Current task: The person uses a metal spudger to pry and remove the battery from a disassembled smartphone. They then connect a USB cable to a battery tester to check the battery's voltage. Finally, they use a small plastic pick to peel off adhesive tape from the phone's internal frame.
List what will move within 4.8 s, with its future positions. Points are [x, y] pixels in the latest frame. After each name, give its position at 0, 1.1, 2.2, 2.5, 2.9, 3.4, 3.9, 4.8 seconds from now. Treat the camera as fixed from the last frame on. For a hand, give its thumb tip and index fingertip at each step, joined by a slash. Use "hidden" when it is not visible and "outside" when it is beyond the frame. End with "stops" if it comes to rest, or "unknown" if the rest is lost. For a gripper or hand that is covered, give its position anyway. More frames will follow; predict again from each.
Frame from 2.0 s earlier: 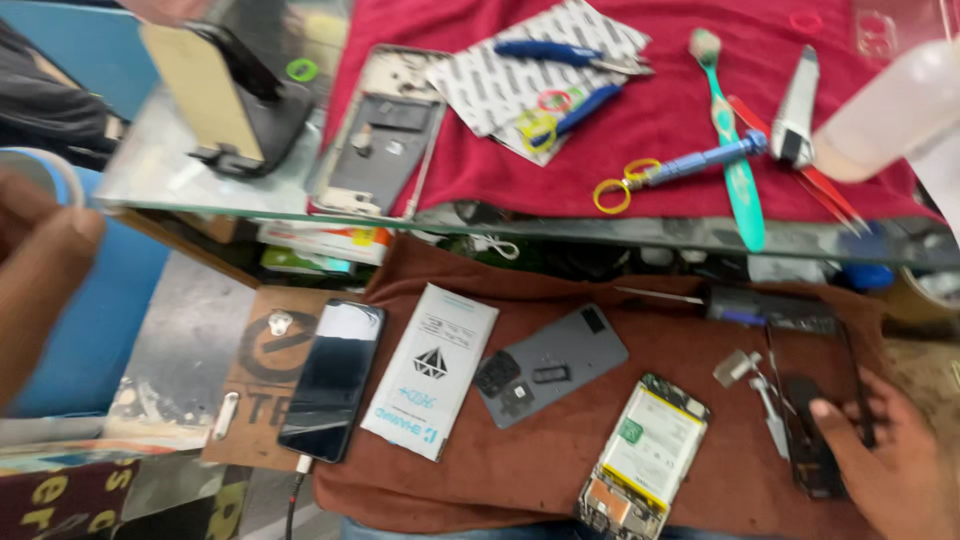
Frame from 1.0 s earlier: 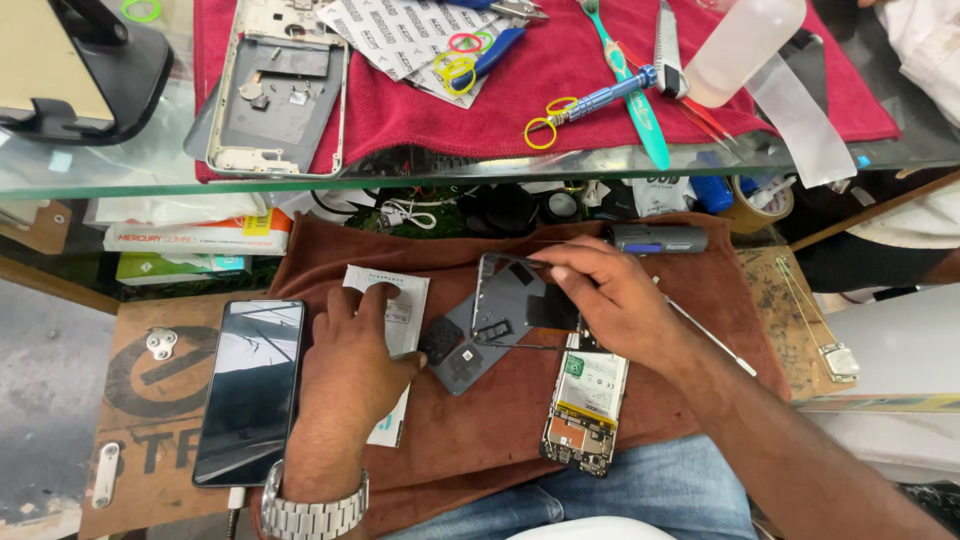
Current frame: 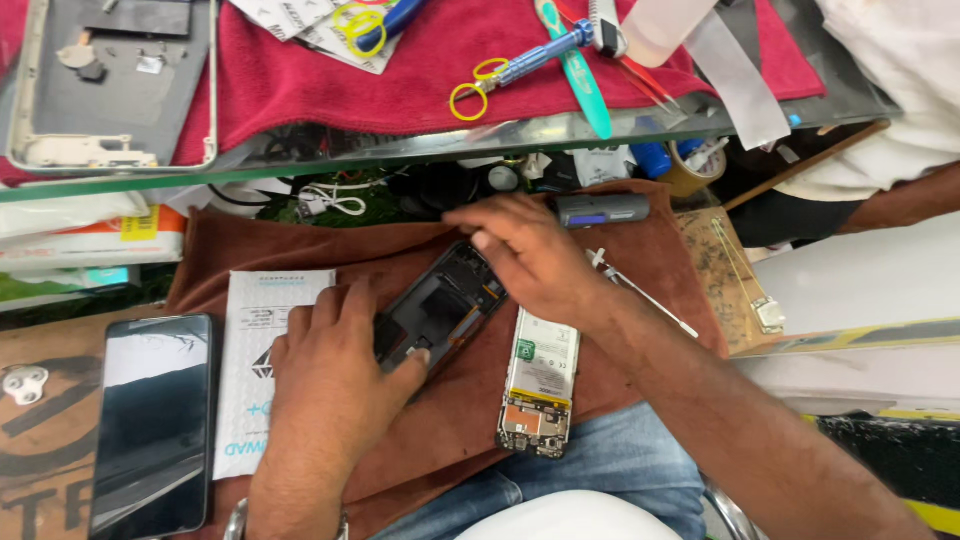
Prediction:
black plastic phone mid-frame: [442, 307] [450, 295] [427, 324] stops
opened smartphone with exposed circuit board: [542, 378] [532, 352] [596, 378] [576, 374] [544, 368] [553, 364] [436, 336] [477, 340]
white phone battery with yellow edges: [545, 357] [558, 346] [596, 419] [577, 411] [551, 403] [558, 399] [462, 367] [503, 369]
thin metal spudger: [651, 300] [651, 300] [651, 300] [651, 300] [651, 300] [651, 300] [623, 289] [741, 390]
left hand: [418, 365]/[371, 278] [473, 324]/[449, 263] [566, 390]/[457, 285] [535, 394]/[451, 287] [483, 385]/[555, 307] [484, 365]/[557, 307] [318, 344]/[451, 259] [349, 357]/[477, 256]
right hand: [482, 241]/[458, 222] [548, 396]/[545, 304] [619, 350]/[636, 341] [597, 374]/[636, 338] [582, 378]/[608, 345] [586, 385]/[598, 360] [644, 304]/[642, 288] [670, 392]/[704, 365]

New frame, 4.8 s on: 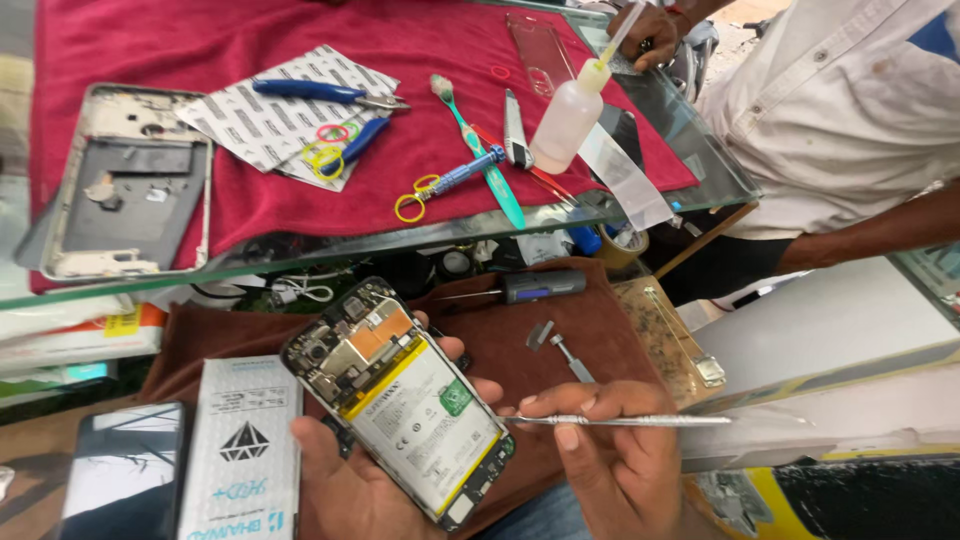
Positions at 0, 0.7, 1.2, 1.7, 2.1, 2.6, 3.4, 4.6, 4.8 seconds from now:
opened smartphone with exposed circuit board: [401, 402] [405, 416] [408, 424] [416, 436] [427, 448] [422, 447] [414, 443] [408, 416] [400, 406]
white phone battery with yellow edges: [425, 426] [429, 444] [431, 455] [440, 462] [453, 474] [449, 472] [446, 464] [426, 437] [415, 432]
thin metal spudger: [618, 422] [625, 456] [629, 474] [564, 536] [520, 534] outside [497, 537] [518, 476] [509, 471]
left hand: [285, 427]/[402, 331] [343, 319]/[386, 280] [401, 451]/[423, 369] [351, 462]/[435, 356] [380, 495]/[444, 357] [388, 516]/[442, 360] [406, 520]/[427, 369] [441, 401]/[435, 359] [436, 394]/[429, 359]

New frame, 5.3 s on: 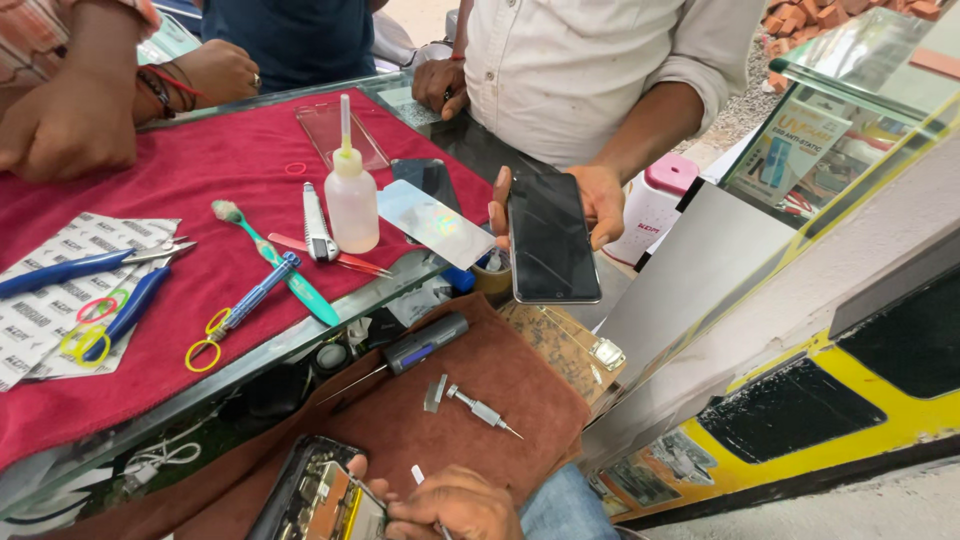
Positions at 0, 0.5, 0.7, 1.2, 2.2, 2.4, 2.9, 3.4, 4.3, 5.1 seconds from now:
opened smartphone with exposed circuit board: [338, 507] [362, 495] [343, 500] [295, 526] [322, 522] [340, 523] [381, 529] [380, 530] outside [370, 538]
white phone battery with yellow edges: [365, 521] [385, 515] [369, 518] outside outside [370, 539] outside outside outside outside
thin metal spudger: [435, 513] [487, 512] [467, 517] [439, 518] [477, 534] [506, 527] outside outside [533, 535] [542, 509]
left hand: [373, 464]/[381, 436] [370, 458]/[385, 435] [355, 459]/[376, 437] [264, 490]/[313, 469] outside/[322, 454] outside/[325, 450] outside/[377, 470] outside/[387, 464] outside/[317, 463] outside/[370, 465]
right hand: [392, 528]/[402, 512] [406, 483]/[399, 492] [390, 484]/[387, 493] [374, 520]/[383, 501] [393, 520]/[394, 496] [417, 497]/[414, 474] [414, 515]/[423, 500] [413, 519]/[417, 497] [439, 506]/[431, 491] [450, 499]/[449, 490]

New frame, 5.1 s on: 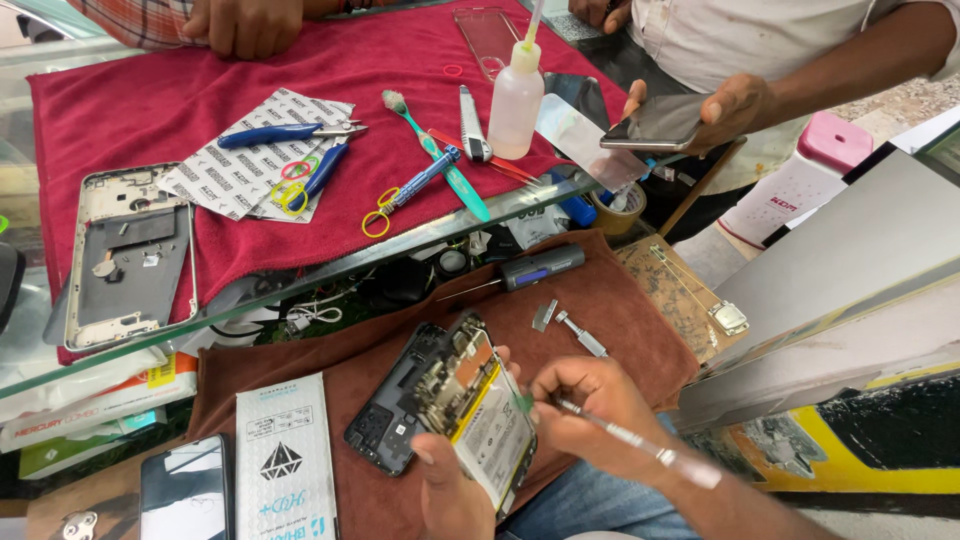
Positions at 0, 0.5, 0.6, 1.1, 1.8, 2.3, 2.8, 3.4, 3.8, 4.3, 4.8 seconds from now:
opened smartphone with exposed circuit board: [475, 415] [460, 416] [466, 418] [462, 426] [462, 425] [472, 425] [482, 429] [497, 433] [495, 442] [496, 440] [498, 433]
white phone battery with yellow edges: [494, 438] [482, 440] [486, 442] [479, 454] [479, 450] [490, 453] [500, 457] [512, 462] [507, 476] [507, 478] [505, 457]
thin metal spudger: [627, 435] [638, 447] [647, 431] [628, 408] [649, 376] [670, 416] [651, 354] [664, 396] [653, 381] [664, 375] [605, 354]
left hand: [419, 451]/[474, 361] [372, 425]/[459, 352] [376, 421]/[475, 354] [365, 415]/[484, 359] [372, 411]/[493, 358] [381, 423]/[493, 360] [407, 434]/[512, 367] [414, 432]/[499, 372] [402, 425]/[539, 392] [406, 407]/[543, 391] [415, 384]/[536, 374]
right hand: [539, 408]/[538, 401] [537, 428]/[538, 419] [540, 425]/[538, 419] [544, 435]/[513, 409] [598, 357]/[599, 336] [590, 404]/[611, 377] [595, 380]/[610, 363] [610, 385]/[622, 373] [624, 381]/[634, 370] [621, 390]/[626, 377] [589, 356]/[597, 353]

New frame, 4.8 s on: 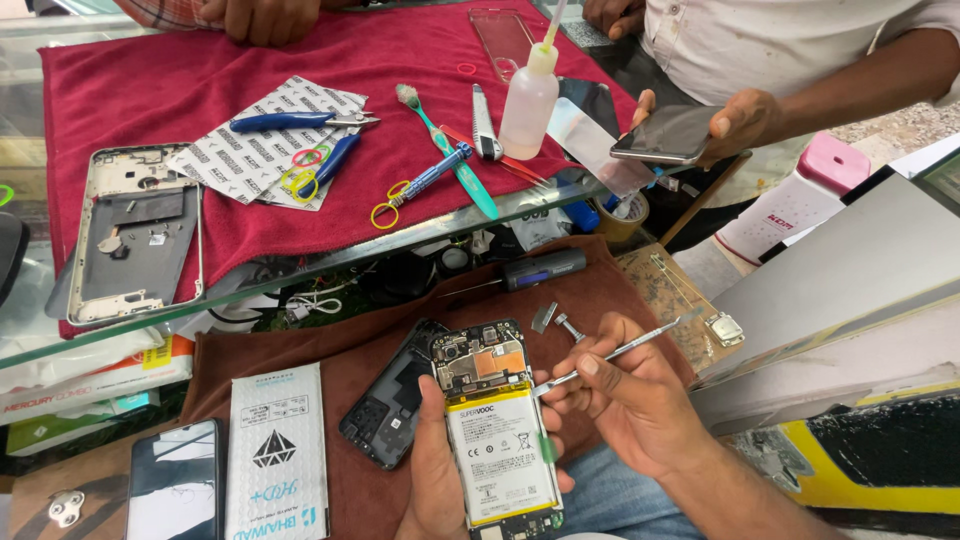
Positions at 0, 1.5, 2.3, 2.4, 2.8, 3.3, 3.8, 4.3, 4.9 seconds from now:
opened smartphone with exposed circuit board: [497, 430] [493, 424] [504, 439] [504, 439] [498, 439] [494, 436] [516, 372] [500, 370] [485, 378]
white phone battery with yellow edges: [502, 455] [495, 445] [505, 465] [505, 463] [497, 460] [493, 456] [532, 393] [508, 380] [505, 388]
thin metal spudger: [607, 357] [598, 354] [633, 392] [634, 391] [628, 394] [625, 394] [649, 411] [615, 389] [603, 414]
left hand: [416, 377]/[538, 373] [420, 367]/[532, 367] [433, 376]/[542, 386] [433, 375]/[542, 386] [430, 372]/[541, 386] [429, 373]/[543, 382] [472, 364]/[488, 346] [494, 382]/[454, 338] [495, 395]/[450, 338]
right hand: [592, 358]/[599, 356] [580, 357]/[586, 355] [606, 389]/[621, 384] [604, 392]/[616, 383] [596, 394]/[598, 380] [584, 398]/[586, 382] [580, 394]/[598, 399] [549, 387]/[569, 390] [540, 409]/[552, 413]

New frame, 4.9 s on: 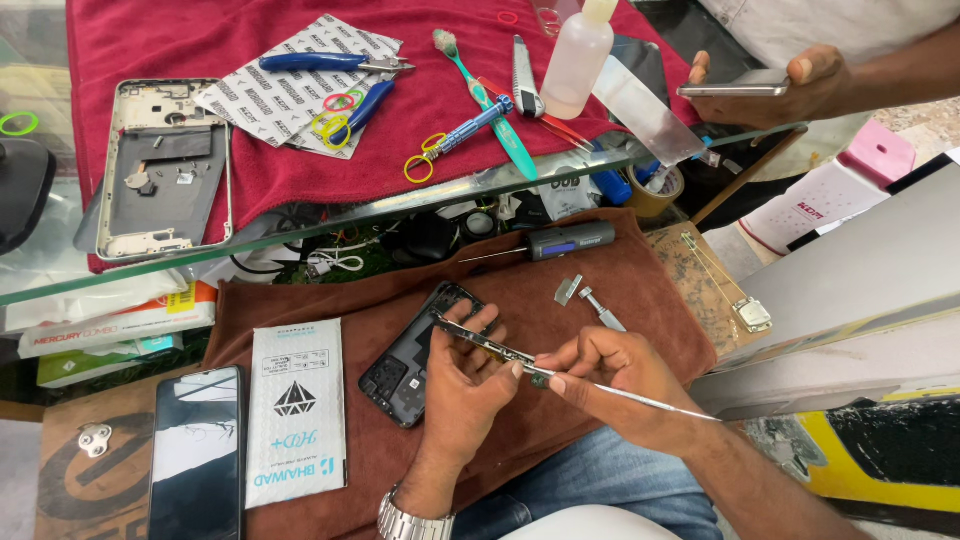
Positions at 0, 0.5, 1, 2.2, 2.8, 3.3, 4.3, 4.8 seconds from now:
white phone battery with yellow edges: [522, 362] [519, 368] [517, 369] [522, 373] [522, 371] [518, 374] [514, 389] [546, 383]
thin metal spudger: [622, 395] [618, 445] [622, 418] [640, 393] [637, 416] [604, 417] [600, 326] [600, 326]
left hand: [512, 367]/[468, 307] [499, 361]/[465, 318] [491, 359]/[461, 316] [486, 354]/[455, 318] [485, 353]/[454, 319] [492, 357]/[459, 317] [475, 350]/[469, 332] [473, 343]/[480, 341]
right hand: [558, 384]/[570, 389] [558, 410]/[572, 407] [561, 401]/[582, 398] [579, 395]/[611, 391] [574, 400]/[597, 399] [542, 398]/[565, 395] [566, 403]/[566, 364] [572, 406]/[565, 380]

